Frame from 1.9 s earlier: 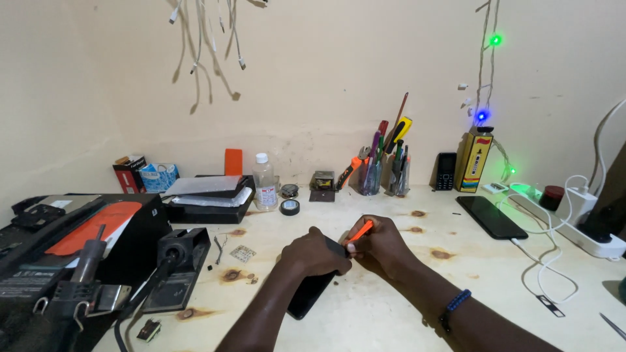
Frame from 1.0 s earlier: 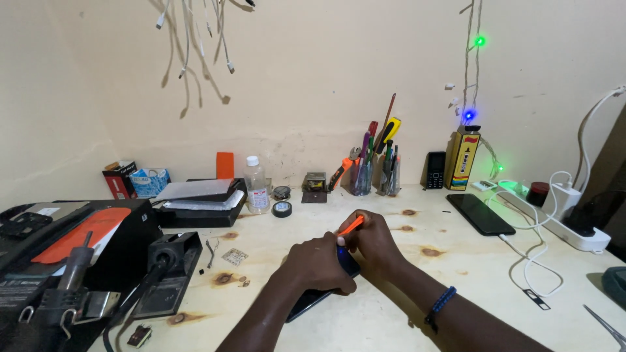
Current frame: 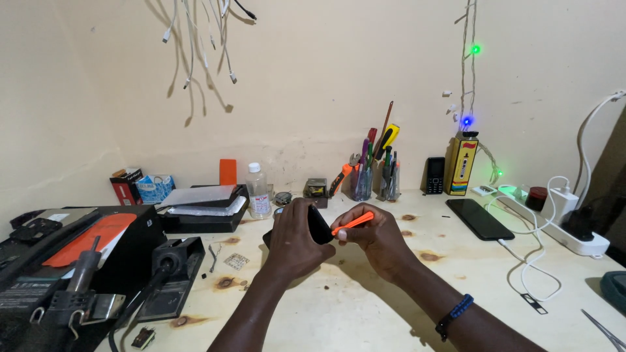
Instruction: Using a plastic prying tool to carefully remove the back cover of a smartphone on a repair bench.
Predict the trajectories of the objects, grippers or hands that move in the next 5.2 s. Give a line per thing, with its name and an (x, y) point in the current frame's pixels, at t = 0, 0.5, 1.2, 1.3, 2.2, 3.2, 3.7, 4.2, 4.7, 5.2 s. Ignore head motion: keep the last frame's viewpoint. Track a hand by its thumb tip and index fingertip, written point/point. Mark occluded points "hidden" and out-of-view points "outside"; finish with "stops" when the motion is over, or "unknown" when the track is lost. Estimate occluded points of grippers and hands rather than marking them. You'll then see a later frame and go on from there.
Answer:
black smartphone: (303, 233) (300, 236) (297, 251) (299, 252) (301, 257) (303, 261) (298, 253) (307, 239) (317, 238) (304, 237)
orange plastic prying tool: (355, 222) (353, 222) (350, 229) (352, 226) (357, 229) (347, 224) (356, 223) (355, 229) (357, 238) (342, 239)
left hand: (324, 248)/(316, 208) (325, 254)/(320, 215) (332, 267)/(326, 235) (328, 274)/(330, 240) (328, 270)/(333, 241) (331, 274)/(335, 245) (325, 267)/(330, 234) (335, 260)/(333, 227) (333, 260)/(321, 208) (303, 206)/(289, 230)
right hand: (336, 233)/(342, 223) (334, 234)/(340, 223) (336, 236)/(340, 233) (337, 232)/(343, 231) (342, 240)/(348, 233) (343, 237)/(343, 233) (340, 235)/(349, 227) (341, 232)/(331, 230) (337, 237)/(332, 234) (322, 245)/(319, 232)

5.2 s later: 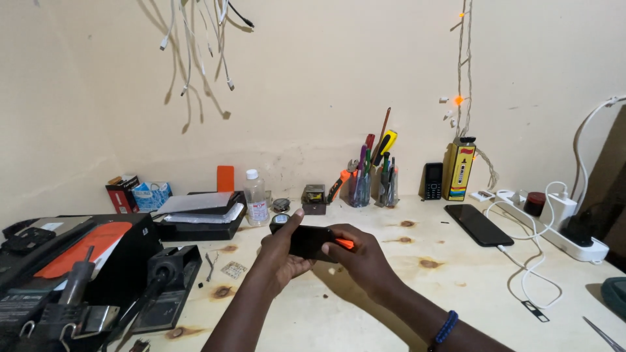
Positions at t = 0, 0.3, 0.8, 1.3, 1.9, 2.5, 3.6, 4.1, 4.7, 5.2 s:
black smartphone: (305, 241) (294, 247) (292, 246) (292, 246) (291, 246) (294, 247) (297, 248) (291, 245) (290, 243) (294, 247)
left hand: (304, 209)/(290, 234) (294, 219)/(258, 232) (289, 221)/(257, 233) (289, 222)/(257, 236) (289, 222)/(256, 236) (292, 223)/(259, 232) (298, 224)/(263, 222) (288, 219)/(259, 226) (285, 218)/(261, 235) (287, 224)/(259, 234)
right hand: (323, 249)/(320, 235) (335, 248)/(330, 241) (328, 250)/(332, 240) (325, 251)/(329, 241) (324, 252)/(327, 243) (328, 256)/(324, 245) (332, 260)/(325, 252) (324, 256)/(322, 246) (318, 249)/(320, 241) (329, 255)/(324, 243)

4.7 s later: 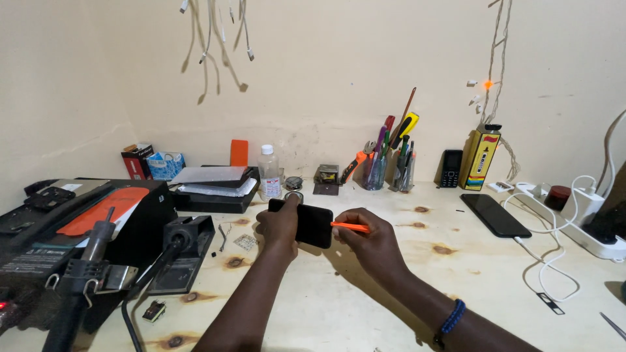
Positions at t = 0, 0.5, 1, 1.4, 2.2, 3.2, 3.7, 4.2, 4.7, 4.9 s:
black smartphone: (303, 223) (307, 227) (311, 231) (313, 232) (305, 219) (311, 220) (318, 220) (320, 210) stops
left hand: (301, 198)/(275, 213) (303, 203)/(272, 212) (308, 206)/(276, 211) (311, 206)/(278, 204) (299, 194)/(274, 205) (305, 187)/(288, 213) (306, 191)/(309, 206) (317, 182)/(320, 193) (320, 184)/(283, 195) (317, 181)/(296, 191)
right hand: (333, 230)/(336, 222) (343, 238)/(338, 225) (345, 241)/(339, 234) (345, 244)/(340, 236) (344, 225)/(338, 218) (339, 244)/(326, 210) (343, 240)/(332, 217) (350, 237)/(340, 212) (345, 241)/(336, 210) (342, 239)/(340, 204)

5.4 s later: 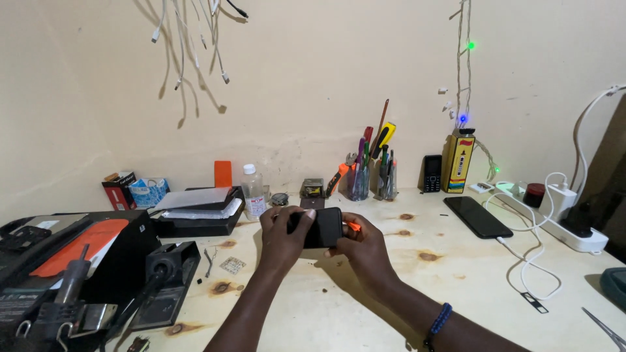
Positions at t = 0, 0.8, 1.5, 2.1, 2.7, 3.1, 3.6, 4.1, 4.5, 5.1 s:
black smartphone: (313, 227) (311, 231) (306, 243) (305, 245) (302, 251) (303, 251) (299, 257) (300, 258) (303, 258) (319, 238)
orange plastic prying tool: (353, 226) (344, 232) (359, 214) (355, 225) (355, 231) (354, 230) (353, 232) (350, 232) (361, 228) hidden
left hand: (309, 213)/(305, 213) (335, 233)/(314, 225) (342, 248)/(313, 233) (345, 249)/(313, 236) (344, 259)/(313, 240) (344, 262)/(312, 242) (340, 268)/(316, 252) (344, 270)/(320, 254) (342, 271)/(319, 254) (342, 263)/(326, 214)
right hand: (333, 252)/(329, 217) (333, 256)/(324, 227) (355, 216)/(341, 211) (340, 226)/(341, 227) (333, 237)/(337, 235) (337, 238)/(339, 237) (333, 242)/(339, 243) (333, 245)/(338, 246) (345, 234)/(348, 234) (340, 256)/(332, 242)

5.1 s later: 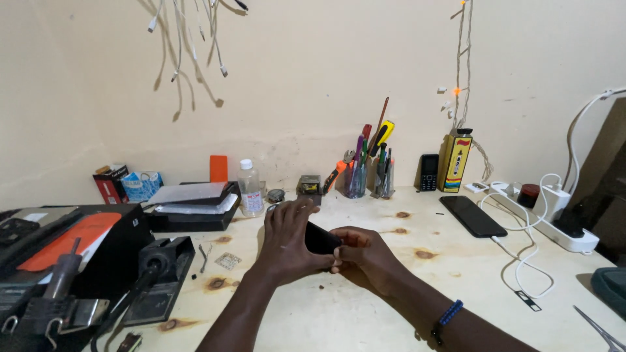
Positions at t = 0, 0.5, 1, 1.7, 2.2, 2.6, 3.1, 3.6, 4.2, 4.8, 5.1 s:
black smartphone: (312, 237) (308, 230) (299, 231) (298, 223) (303, 230) (302, 232) (296, 231) (297, 236) (302, 238) (314, 245) (315, 244)
orange plastic prying tool: hidden hidden (339, 250) (338, 231) (340, 232) (331, 242) (328, 243) (329, 246) (333, 240) (346, 223) (349, 221)
left hand: (335, 261)/(319, 212) (288, 205)/(259, 212) (309, 222)/(289, 216) (324, 231)/(290, 202) (310, 226)/(301, 203) (302, 218)/(305, 207) (296, 215)/(299, 208) (308, 216)/(298, 211) (317, 215)/(303, 210) (323, 224)/(321, 227) (337, 223)/(317, 214)
right hand: (332, 255)/(324, 241) (336, 243)/(330, 233) (328, 255)/(313, 238) (328, 259)/(323, 232) (328, 242)/(326, 238) (317, 251)/(319, 245) (315, 253)/(317, 248) (316, 260)/(318, 252) (320, 252)/(319, 243) (332, 231)/(336, 229) (330, 232)/(336, 223)

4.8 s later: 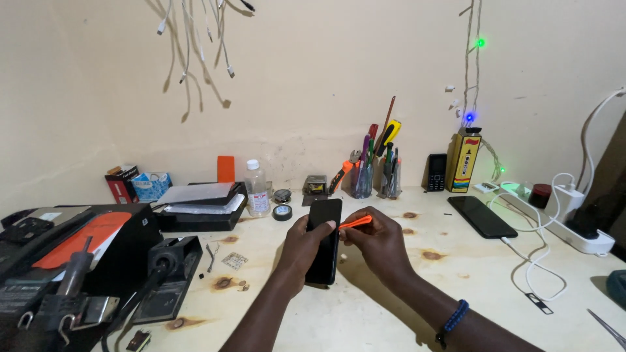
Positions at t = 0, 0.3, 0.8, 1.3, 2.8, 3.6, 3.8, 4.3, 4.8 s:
black smartphone: (324, 242) (325, 242) (330, 246) (353, 257) (305, 222) (308, 219) (308, 218) (308, 218) (321, 239)
orange plastic prying tool: (356, 222) (359, 220) (368, 213) (380, 212) (343, 249) (345, 247) (344, 247) (343, 247) (370, 225)
left hand: (333, 223)/(331, 225) (347, 221)/(326, 213) (354, 228)/(333, 218) (376, 232)/(358, 218) (323, 225)/(305, 211) (322, 225)/(311, 209) (321, 226)/(311, 206) (320, 229)/(310, 205) (328, 253)/(324, 222)
right hand: (342, 230)/(346, 227) (340, 230)/(346, 221) (350, 222)/(356, 212) (355, 223)/(356, 216) (336, 255)/(318, 225) (338, 254)/(323, 223) (337, 254)/(322, 224) (337, 257)/(321, 226) (353, 219)/(347, 209)

